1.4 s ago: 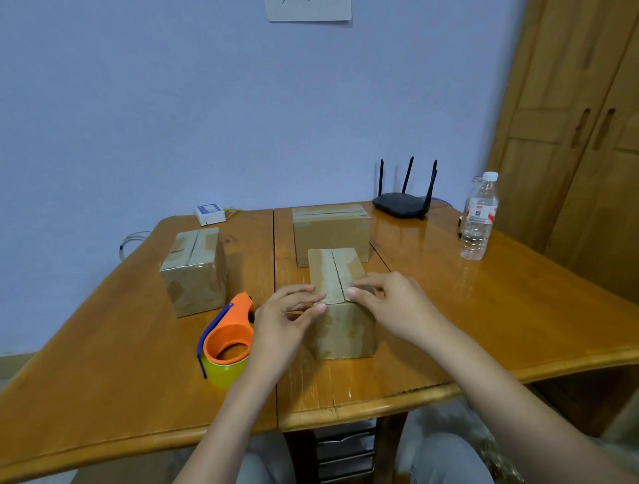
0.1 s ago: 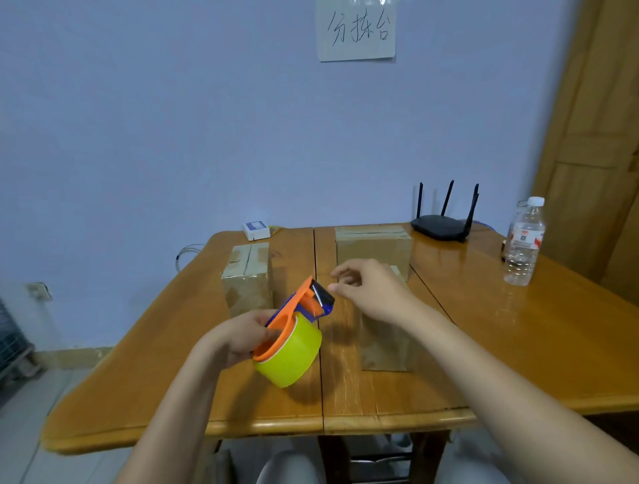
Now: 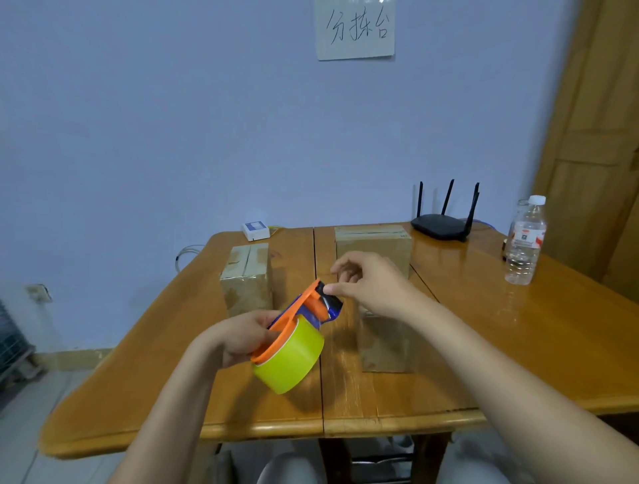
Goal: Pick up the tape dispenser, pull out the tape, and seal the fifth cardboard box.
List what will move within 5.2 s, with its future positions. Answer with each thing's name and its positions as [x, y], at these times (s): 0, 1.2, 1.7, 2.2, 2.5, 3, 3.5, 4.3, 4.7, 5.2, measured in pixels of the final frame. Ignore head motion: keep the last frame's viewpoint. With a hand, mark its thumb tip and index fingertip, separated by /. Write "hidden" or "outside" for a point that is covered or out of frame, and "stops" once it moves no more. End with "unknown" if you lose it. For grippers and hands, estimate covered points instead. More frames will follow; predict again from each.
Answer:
orange and blue tape dispenser with yellow roll: [294, 339] hidden hidden [280, 334] [283, 336] [289, 319] [306, 307] [313, 314] [312, 316] [314, 319]
right hand: [324, 287]/[332, 275] [348, 296]/[355, 295] [354, 295]/[361, 296] [399, 270]/[407, 272] [405, 278]/[408, 285] [424, 290]/[414, 288] [430, 304]/[431, 290] [435, 306]/[435, 305] [433, 311]/[434, 305] [430, 317]/[431, 315]

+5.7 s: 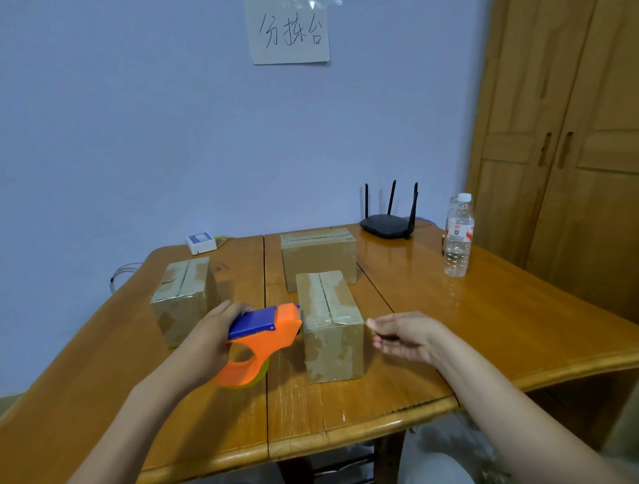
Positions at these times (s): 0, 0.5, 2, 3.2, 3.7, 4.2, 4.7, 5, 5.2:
right hand: [367, 328]/[367, 327] [361, 331]/[357, 330] [333, 305]/[329, 301] [303, 319]/[308, 310] [298, 330]/[307, 307] [312, 330]/[310, 308] [328, 324]/[312, 311] [337, 321]/[319, 315] [336, 327]/[320, 315]

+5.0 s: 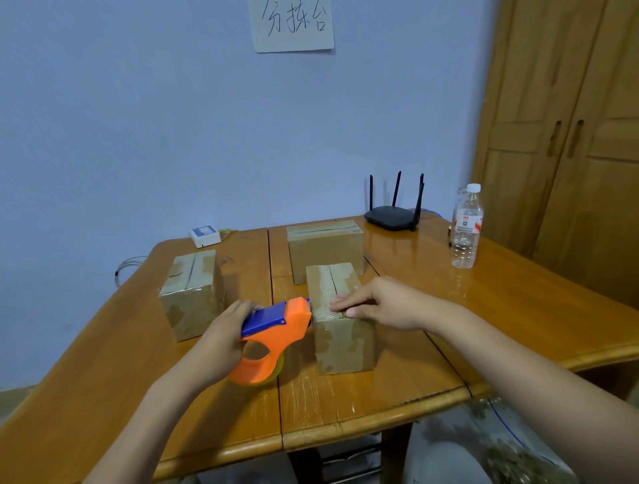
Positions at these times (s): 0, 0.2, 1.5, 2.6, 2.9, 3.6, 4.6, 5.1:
orange and blue tape dispenser with yellow roll: [268, 339] [269, 339] [272, 341] [241, 341] [241, 344] [261, 320] [279, 310] [252, 303]
left hand: [257, 339]/[267, 313] [263, 340]/[269, 312] [266, 345]/[271, 318] [228, 347]/[244, 321] [230, 340]/[254, 317] [255, 291]/[278, 288] [296, 282]/[302, 279] unknown
right hand: [349, 314]/[330, 307] [349, 319]/[331, 308] [364, 335]/[333, 309] [314, 334]/[304, 291] [316, 338]/[299, 309] [320, 331]/[305, 295] stops

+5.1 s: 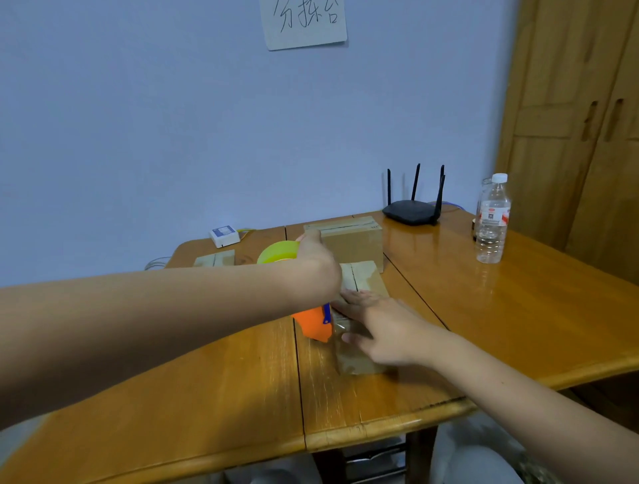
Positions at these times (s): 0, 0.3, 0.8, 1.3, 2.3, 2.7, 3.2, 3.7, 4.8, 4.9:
orange and blue tape dispenser with yellow roll: [271, 305] [257, 302] [237, 297] [282, 340] [271, 352] stops
right hand: [341, 332]/[328, 292] [340, 330]/[328, 292] [339, 334]/[329, 291] [340, 336]/[328, 293] [344, 313]/[329, 297] [330, 323]/[326, 297] [326, 328]/[326, 298] [325, 326]/[326, 295] [334, 328]/[328, 293] [333, 328]/[327, 294]

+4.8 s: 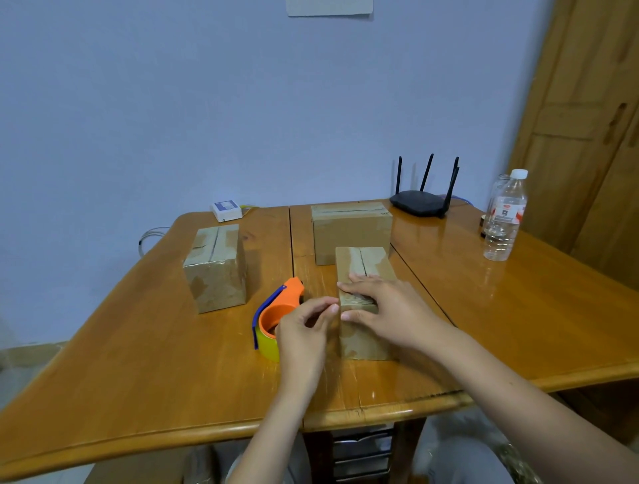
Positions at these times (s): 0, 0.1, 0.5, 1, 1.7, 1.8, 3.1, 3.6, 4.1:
left hand: [334, 305]/[336, 296] [336, 311]/[338, 301] [337, 315]/[336, 308] [339, 336]/[344, 320] [343, 324]/[342, 314] [341, 331]/[344, 322] [328, 250]/[315, 229] [356, 285]/[333, 306] [374, 286]/[348, 257]
right hand: [340, 311]/[335, 276] [339, 311]/[335, 276] [337, 314]/[334, 276] [346, 314]/[335, 277] [347, 308]/[335, 277] [348, 295]/[340, 272] [375, 304]/[386, 269] [411, 263]/[395, 233] [373, 287]/[390, 258]

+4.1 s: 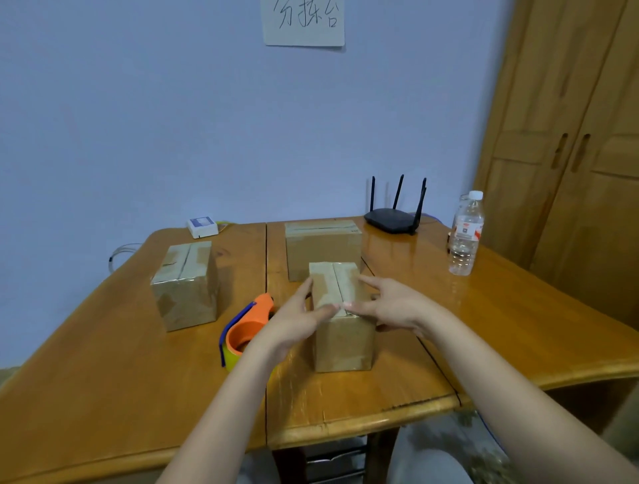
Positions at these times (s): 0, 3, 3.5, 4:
orange and blue tape dispenser with yellow roll: [245, 334] hidden hidden [106, 194]
strip of clear tape: hidden [311, 283] [279, 251] [297, 238]
right hand: [337, 302]/[356, 274] [352, 265]/[361, 267] [317, 271]/[322, 274] [318, 252]/[321, 253]

